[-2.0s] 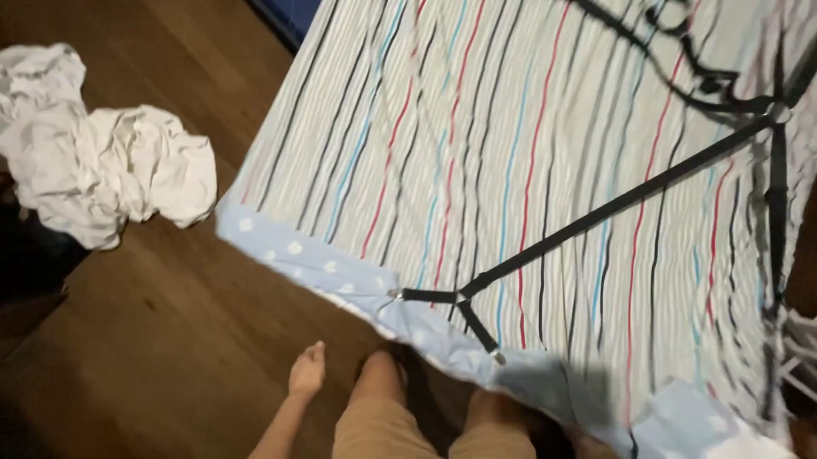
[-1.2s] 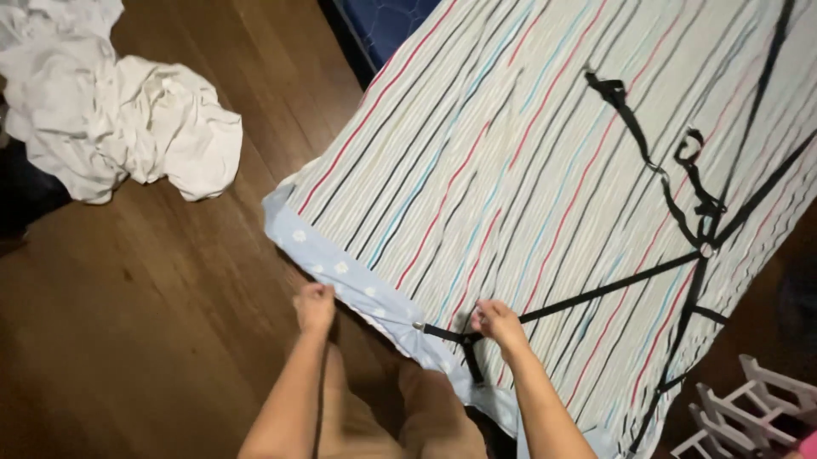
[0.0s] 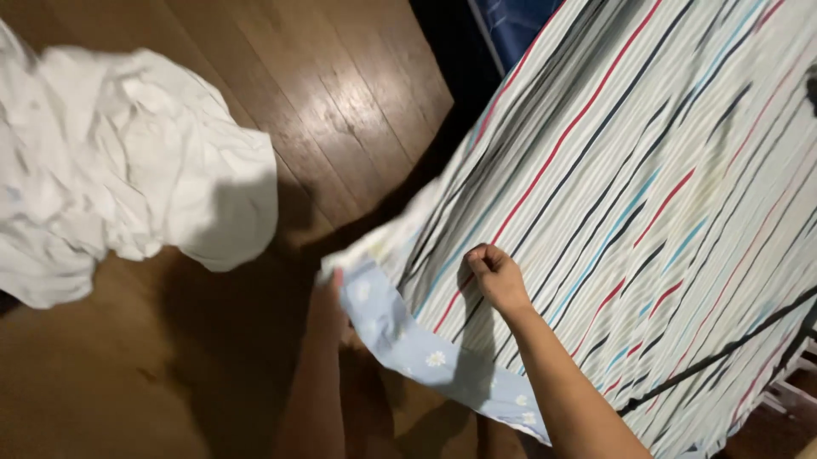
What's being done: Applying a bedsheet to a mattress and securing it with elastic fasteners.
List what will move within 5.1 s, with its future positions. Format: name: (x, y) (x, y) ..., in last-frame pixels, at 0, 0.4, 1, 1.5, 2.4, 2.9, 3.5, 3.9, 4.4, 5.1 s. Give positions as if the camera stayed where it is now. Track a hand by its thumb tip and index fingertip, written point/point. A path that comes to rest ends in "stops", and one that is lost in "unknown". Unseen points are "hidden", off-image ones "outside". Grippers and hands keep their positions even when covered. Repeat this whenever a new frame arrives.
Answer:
light blue and white floral bedsheet: (402, 342) (437, 393) (467, 404) (541, 404) (570, 406) (578, 416) (495, 445) outside (536, 419) (597, 401)
left hand: (339, 270)/(354, 271) (388, 361)/(400, 365) (415, 393)/(410, 388) (398, 376)/(405, 371) (443, 389)/(449, 370) (468, 389)/(481, 360) (483, 340)/(483, 323) (469, 397)/(485, 364) (490, 362)/(499, 347) (478, 353)/(480, 347)
right hand: (469, 257)/(466, 263) (469, 296)/(456, 271) (478, 298)/(471, 283) (476, 430)/(479, 392) (439, 408)/(432, 397) (471, 386)/(470, 381) (496, 384)/(492, 386) (494, 391)/(487, 396) (507, 366)/(502, 366) (655, 145)/(656, 149)

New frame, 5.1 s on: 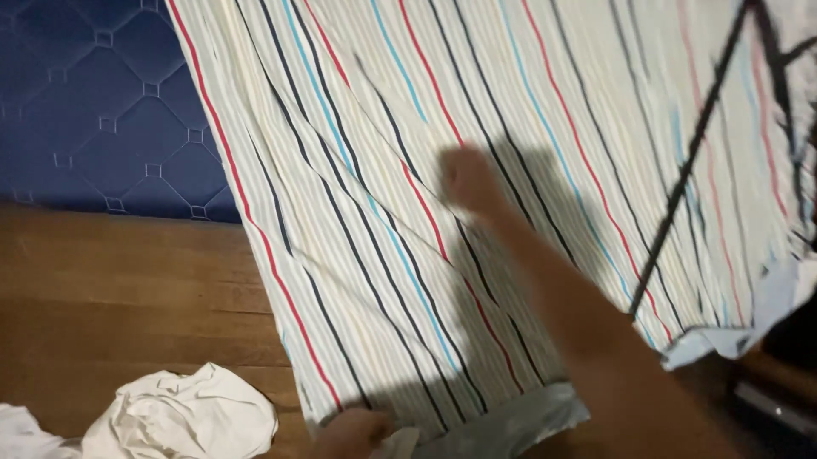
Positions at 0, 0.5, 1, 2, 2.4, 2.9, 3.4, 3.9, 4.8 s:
light blue and white floral bedsheet: (498, 427) (451, 397) (446, 401) (449, 449) outside outside outside outside outside
black elastic sheet fastener straps: (715, 96) (651, 228) (608, 317) (598, 269) (593, 282) (579, 291) (572, 292) (557, 297) (555, 287)
left hand: (378, 440)/(380, 432) (412, 410)/(409, 407) (413, 412)/(412, 412) (396, 409)/(404, 402) (415, 426)/(412, 419) (406, 414)/(405, 405) (404, 422)/(407, 413) (428, 394)/(430, 387) (448, 387)/(450, 381)

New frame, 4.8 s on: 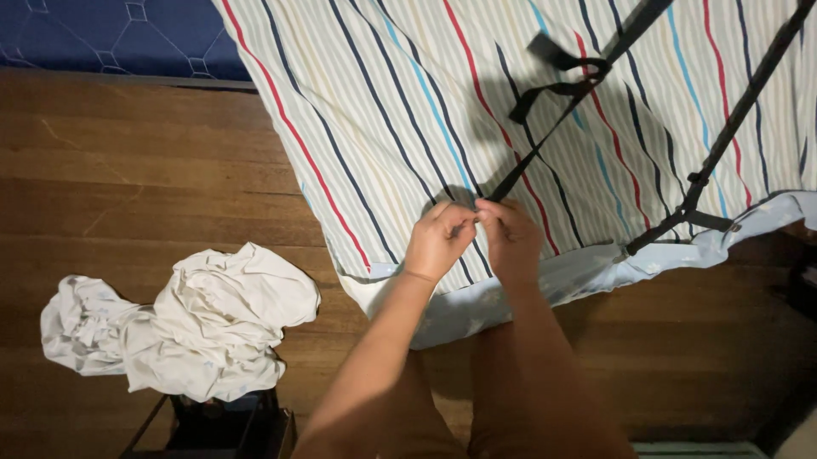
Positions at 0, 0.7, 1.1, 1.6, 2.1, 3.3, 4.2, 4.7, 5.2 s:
black elastic sheet fastener straps: (590, 84) (584, 85) (577, 125) (573, 131) (569, 133) (555, 142) (558, 156) (552, 146) (550, 147)
left hand: (469, 222)/(470, 215) (461, 226)/(463, 218) (413, 274)/(415, 264) (411, 289)/(415, 263) (429, 283)/(431, 268) (431, 290)/(435, 271) (429, 284)/(432, 274) (428, 278)/(432, 267) (426, 282)/(433, 282)
right hand: (481, 214)/(481, 203) (484, 213)/(489, 210) (460, 245)/(461, 244) (455, 249)/(457, 248) (454, 250)/(453, 250) (456, 263)/(456, 260) stops

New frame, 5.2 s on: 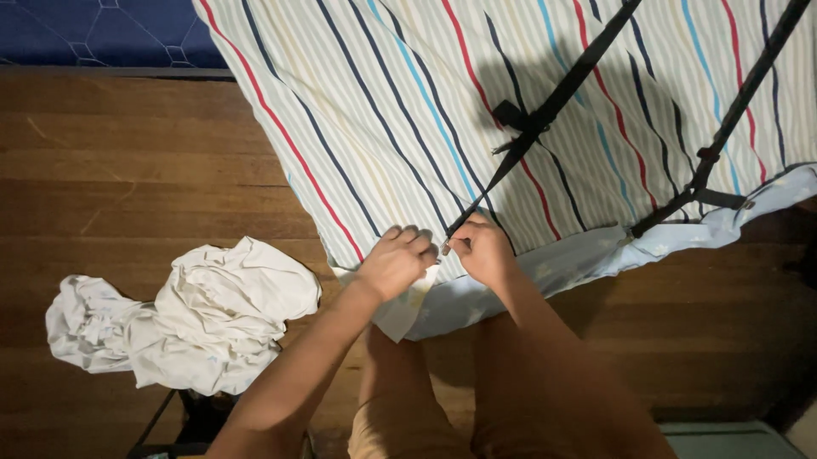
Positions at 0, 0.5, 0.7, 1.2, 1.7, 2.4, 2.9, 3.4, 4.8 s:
black elastic sheet fastener straps: (544, 115) (551, 114) (554, 117) (554, 118) (552, 117) (551, 107) (547, 111) (541, 114) (541, 131)
left hand: (424, 263)/(432, 262) (430, 262)/(427, 256) (429, 257)/(433, 252) (417, 272)/(422, 253) (426, 261)/(423, 251) (421, 270)/(419, 257) (427, 262)/(424, 250) (426, 253)/(424, 239) (426, 262)/(425, 247)

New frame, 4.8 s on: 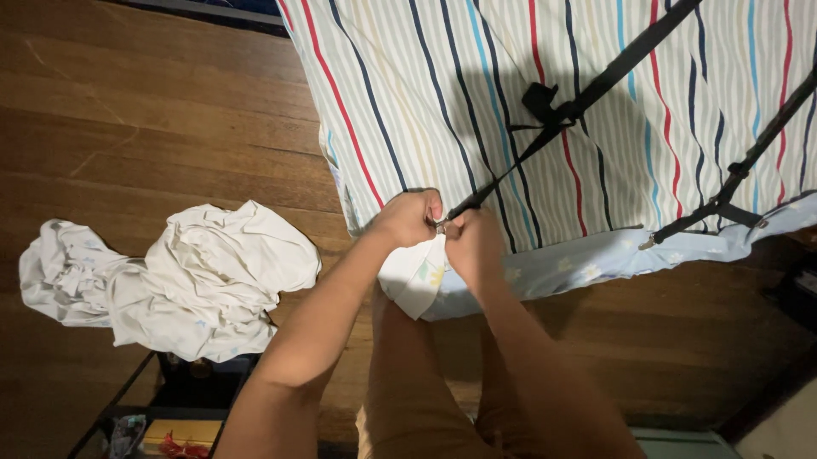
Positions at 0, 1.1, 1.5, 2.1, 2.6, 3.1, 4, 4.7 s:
light blue and white floral bedsheet: (447, 291) (438, 277) (426, 271) (420, 270) (418, 274) (442, 278) (468, 299) (452, 346)
black elastic sheet fastener straps: (571, 111) (580, 96) (580, 93) (572, 86) (562, 103) (649, 94) outside outside
left hand: (430, 233)/(430, 217) (434, 216)/(436, 210) (437, 210)/(434, 206) (432, 209)/(427, 203) (429, 211)/(433, 208) (425, 232)/(433, 224) (438, 295)/(440, 289) (430, 324)/(421, 313)
right hand: (450, 224)/(457, 227) (447, 222)/(450, 220) (445, 223)/(448, 225) (429, 230)/(433, 227) (436, 231)/(436, 228) (452, 227)/(451, 228) (461, 284)/(461, 273) (446, 317)/(443, 305)

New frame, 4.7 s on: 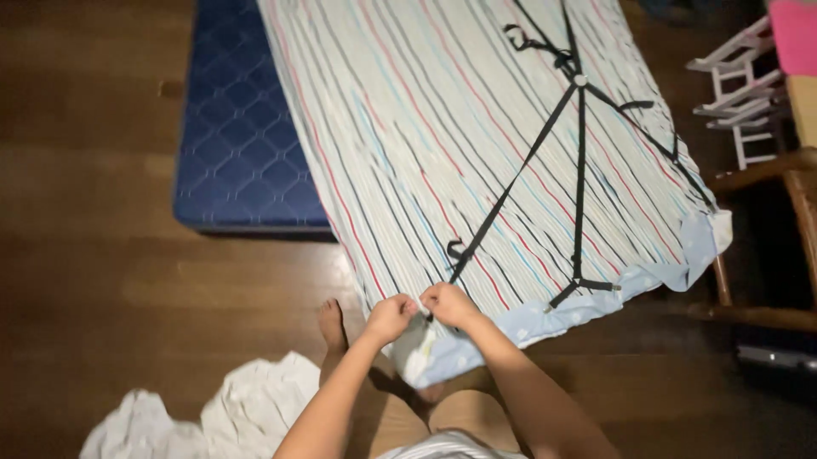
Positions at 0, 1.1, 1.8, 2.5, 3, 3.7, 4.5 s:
light blue and white floral bedsheet: (447, 357) (468, 246) (466, 258) (466, 245) (485, 209) (524, 213) (495, 222)
black elastic sheet fastener straps: (580, 80) (558, 10) stops
left hand: (418, 306)/(413, 308) (350, 226)/(346, 234) (360, 237)/(370, 234) (361, 227)/(367, 227) (366, 192)/(378, 199) (400, 149)/(410, 171) (396, 142)/(393, 150)
right hand: (425, 300)/(423, 298) (365, 214)/(367, 207) (364, 187)/(364, 182) (365, 189)/(370, 178) (382, 163)/(383, 151) (422, 133)/(423, 136) (400, 179)/(408, 179)

